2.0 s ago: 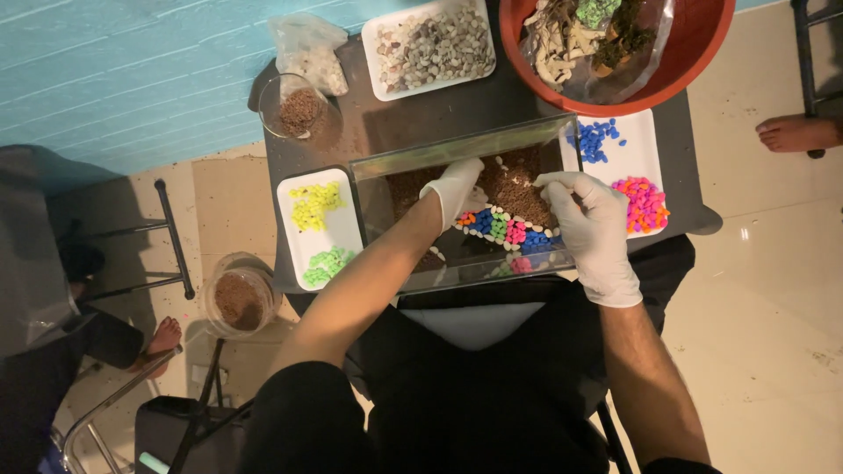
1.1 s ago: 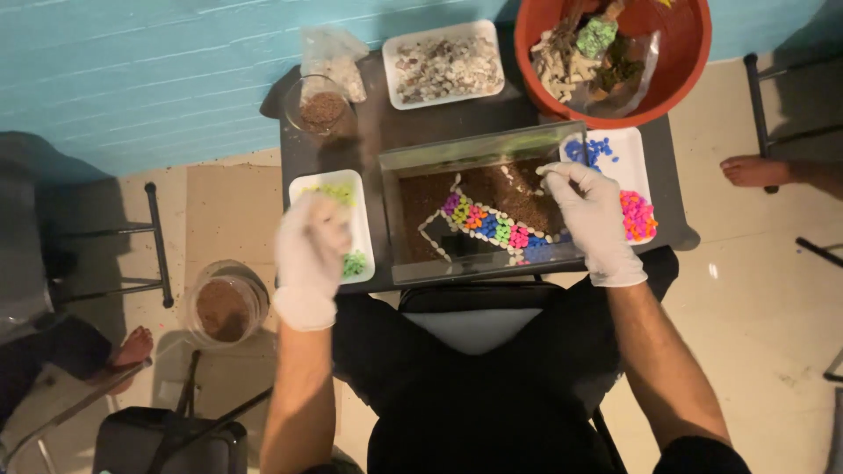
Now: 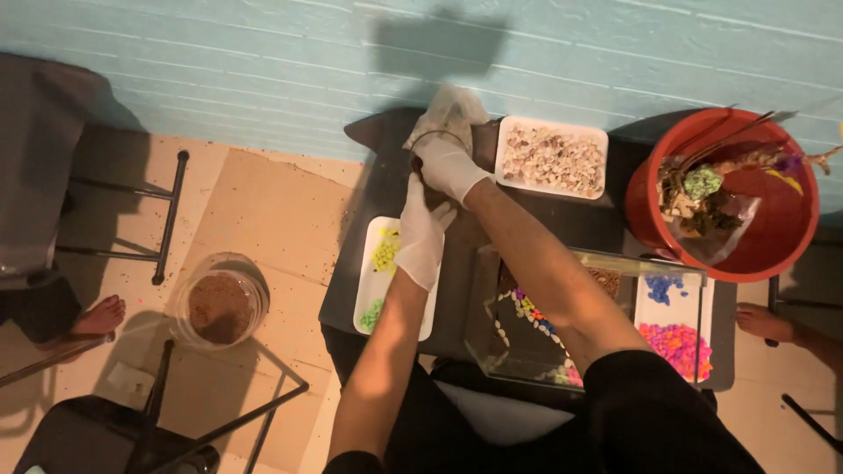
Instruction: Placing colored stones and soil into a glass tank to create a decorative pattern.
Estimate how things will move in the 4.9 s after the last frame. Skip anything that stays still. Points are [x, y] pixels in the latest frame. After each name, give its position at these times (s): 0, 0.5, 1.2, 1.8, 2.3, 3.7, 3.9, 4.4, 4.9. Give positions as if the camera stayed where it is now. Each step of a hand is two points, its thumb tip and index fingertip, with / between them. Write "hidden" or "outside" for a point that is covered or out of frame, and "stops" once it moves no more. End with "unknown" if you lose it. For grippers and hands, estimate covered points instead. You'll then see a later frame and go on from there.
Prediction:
handful of brown soil: hidden hidden hidden [477, 159] [634, 353] [579, 292] [581, 291] [580, 289] [561, 287]
left hand: [417, 174]/[419, 179] [412, 165]/[419, 166] [433, 172]/[424, 169] [424, 221]/[425, 214] [507, 265]/[498, 244] [537, 267]/[519, 243] stops
right hand: [427, 164]/[423, 157] [414, 169]/[417, 173] [418, 164]/[426, 168] [443, 136]/[464, 155] [577, 300]/[600, 323] [559, 275]/[558, 283] [562, 280]/[562, 283] [568, 282]/[562, 274] [586, 294]/[585, 294]

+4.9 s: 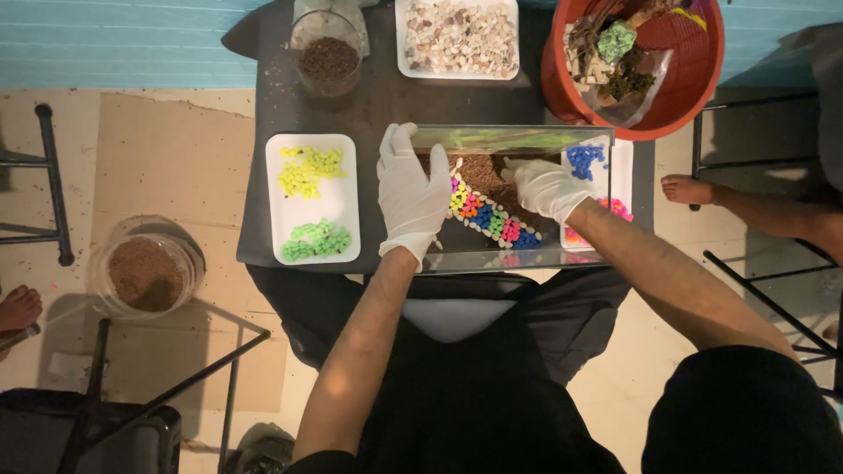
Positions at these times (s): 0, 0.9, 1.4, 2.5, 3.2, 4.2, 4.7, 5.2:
right hand: [513, 182]/[514, 183] [506, 185]/[486, 171] [492, 181]/[478, 168] [519, 192]/[497, 187] [518, 191]/[490, 177] [509, 189]/[486, 173] [512, 178]/[511, 175] [518, 197]/[501, 189]

